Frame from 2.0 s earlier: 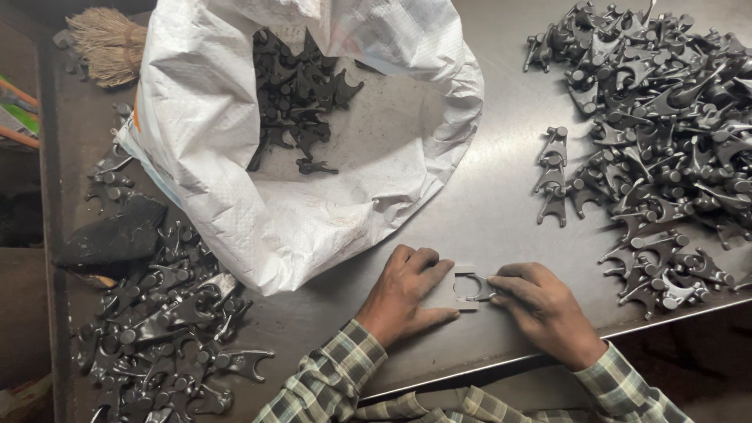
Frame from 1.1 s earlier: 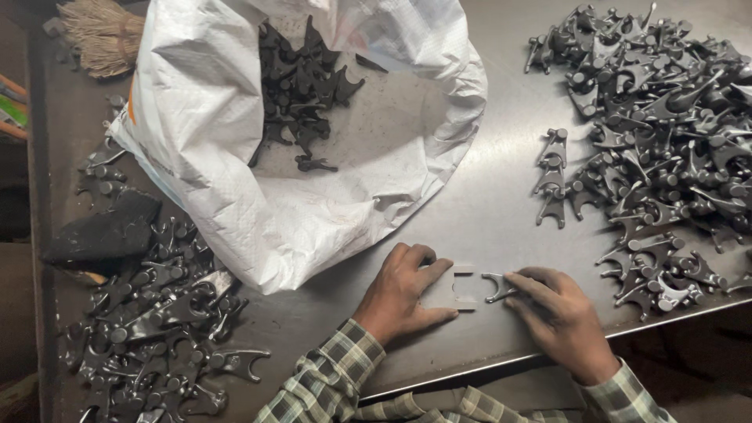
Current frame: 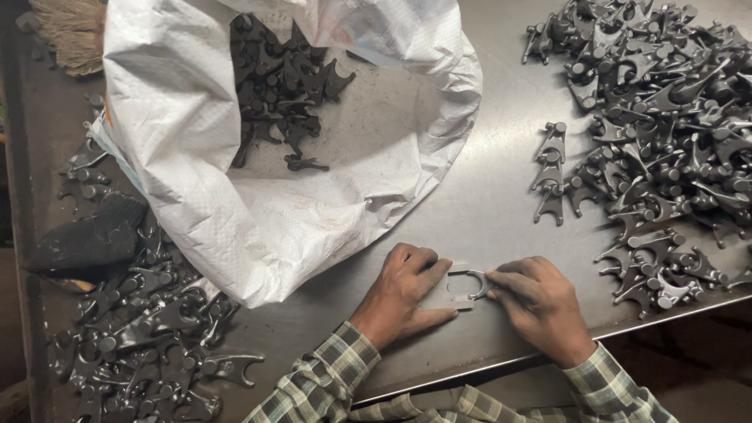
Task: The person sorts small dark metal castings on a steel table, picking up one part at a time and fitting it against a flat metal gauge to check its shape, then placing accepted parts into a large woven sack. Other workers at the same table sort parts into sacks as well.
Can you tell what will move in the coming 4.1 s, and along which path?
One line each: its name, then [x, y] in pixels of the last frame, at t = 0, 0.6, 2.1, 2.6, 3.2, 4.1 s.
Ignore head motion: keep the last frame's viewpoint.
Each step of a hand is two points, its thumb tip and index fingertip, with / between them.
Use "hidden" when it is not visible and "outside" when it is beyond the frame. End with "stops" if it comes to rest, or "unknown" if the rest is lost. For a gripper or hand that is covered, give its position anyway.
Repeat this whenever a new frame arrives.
dark metal fork casting: [485, 286] [510, 325] [478, 365] [473, 361] [475, 362] [479, 358]
left hand: [451, 318]/[446, 262] [462, 328]/[452, 267] [481, 380]/[479, 358] [475, 372]/[472, 352] [468, 367]/[472, 350] [466, 377]/[476, 364]
right hand: [491, 291]/[491, 272] [524, 331]/[507, 305] [483, 361]/[483, 349] [483, 366]/[482, 352] [479, 365]/[495, 354] [491, 372]/[488, 353]

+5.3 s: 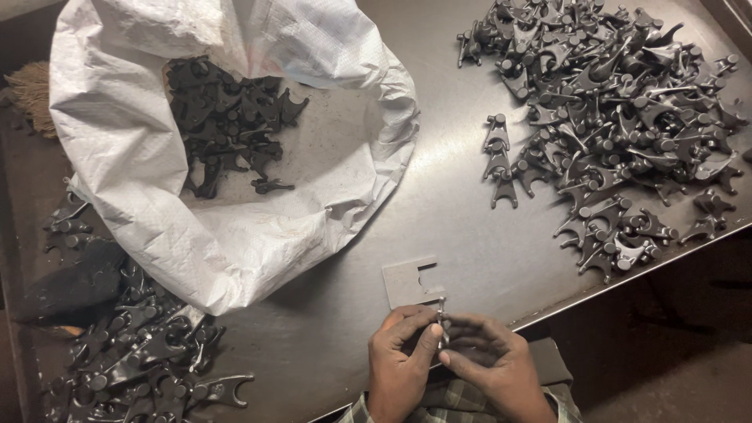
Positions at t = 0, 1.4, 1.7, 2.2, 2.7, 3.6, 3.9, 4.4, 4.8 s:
dark metal fork casting: [443, 330] [456, 327] [451, 321] [450, 327] [447, 329] [450, 323] [449, 320] [444, 317] [439, 311]
left hand: [438, 327]/[441, 315] [437, 326]/[440, 320] [441, 330]/[441, 317] [436, 328]/[429, 320] [427, 319]/[430, 324] [435, 329]/[426, 316] [434, 328]/[426, 312] [426, 316]/[419, 317] [422, 314]/[424, 312]
right hand: [447, 358]/[450, 321] [454, 342]/[455, 310] [453, 342]/[448, 310] [450, 347]/[442, 322] [449, 346]/[447, 305] [449, 340]/[448, 307] [449, 337]/[451, 305] [448, 332]/[447, 307] [451, 329]/[449, 307]

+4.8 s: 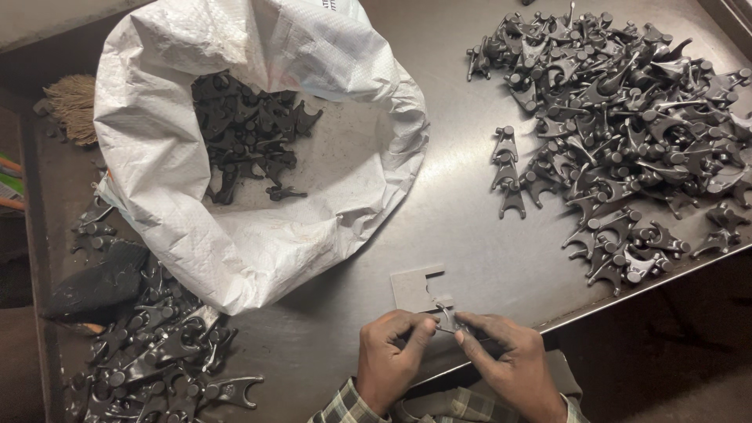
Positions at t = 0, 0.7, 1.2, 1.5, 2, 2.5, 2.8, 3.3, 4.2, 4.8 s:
dark metal fork casting: [448, 320] [455, 316] [448, 316] [447, 326] [447, 316] [476, 280] [476, 284] [471, 290] stops
left hand: [430, 322]/[433, 320] [433, 326]/[431, 317] [434, 331]/[433, 314] [430, 337]/[432, 325] [423, 330]/[427, 319] [373, 304]/[361, 313] [422, 331]/[395, 278] [439, 325]/[426, 271] stops
right hand: [460, 338]/[458, 316] [461, 332]/[466, 306] [463, 335]/[463, 315] [461, 341]/[458, 322] [459, 331]/[459, 311] [485, 293]/[487, 272] [482, 294]/[481, 270] [480, 300]/[476, 276] stops

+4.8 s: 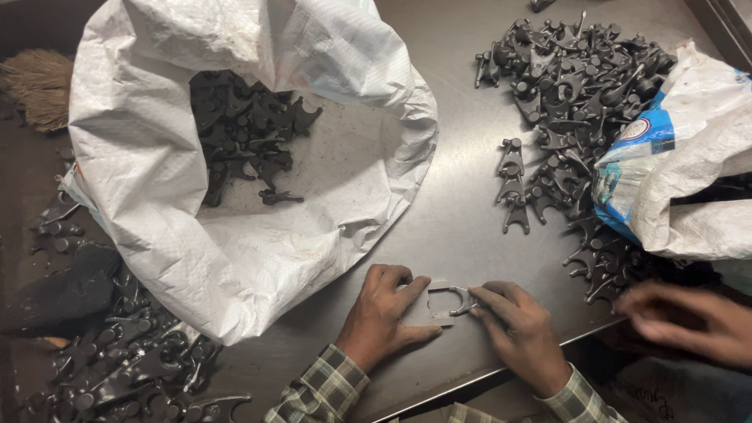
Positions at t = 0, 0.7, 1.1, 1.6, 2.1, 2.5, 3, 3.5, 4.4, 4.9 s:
flat notched metal gauge: [422, 303] [423, 299] [423, 296] [425, 296] [414, 299] [407, 302] [404, 299] [413, 302] [424, 307] [428, 308]
left hand: [435, 336]/[425, 281] [437, 329]/[426, 274] [437, 324]/[426, 271] [434, 320]/[422, 268] [421, 322]/[418, 269] [417, 328]/[411, 274] [417, 316]/[406, 274] [424, 328]/[418, 271] [436, 337]/[429, 283] [441, 342]/[432, 287]
right hand: [477, 311]/[474, 288] [473, 305]/[469, 279] [481, 300]/[480, 277] [473, 299]/[466, 276] [629, 240]/[675, 208] [641, 284]/[665, 259] [661, 154]/[682, 125] [664, 197]/[696, 163] [499, 316]/[507, 297] [504, 316]/[507, 289]

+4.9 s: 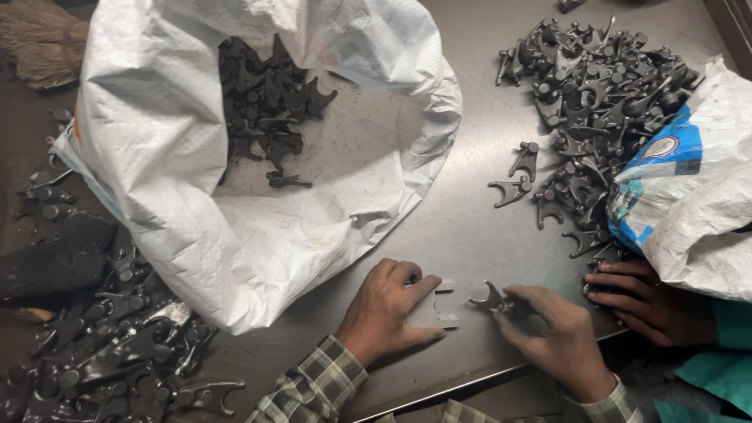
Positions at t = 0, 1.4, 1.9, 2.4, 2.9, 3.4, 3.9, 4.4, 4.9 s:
dark metal fork casting: [496, 302] [464, 297] [468, 296] [471, 295] [476, 294] [455, 291] [469, 293] [502, 311] [498, 335]
left hand: [439, 338]/[434, 283] [430, 320]/[431, 270] unknown
right hand: [504, 318]/[509, 291] [469, 313]/[464, 290] [688, 316]/[707, 281] [499, 298]/[501, 276] [479, 302]/[481, 281] [462, 301]/[464, 281] [468, 301]/[469, 281] [510, 328]/[514, 298] [514, 353]/[535, 308]

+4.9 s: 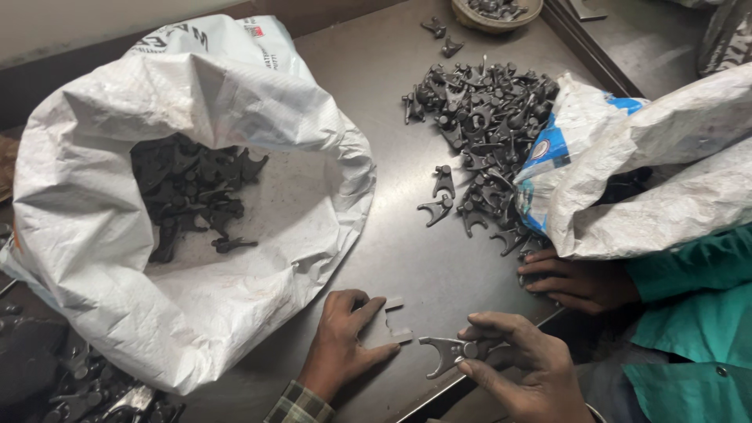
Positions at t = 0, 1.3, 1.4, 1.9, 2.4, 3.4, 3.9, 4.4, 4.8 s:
left hand: [392, 352]/[381, 301] [384, 349]/[373, 298] [381, 353]/[372, 301] [386, 351]/[373, 297] [387, 318]/[396, 291] unknown
right hand: [468, 365]/[476, 317] [716, 261]/[732, 259] [654, 301]/[669, 300] [480, 239]/[486, 226] [393, 76]/[437, 38] [469, 306]/[457, 289] [437, 338]/[425, 332] [467, 336]/[470, 316] [459, 346]/[452, 334]

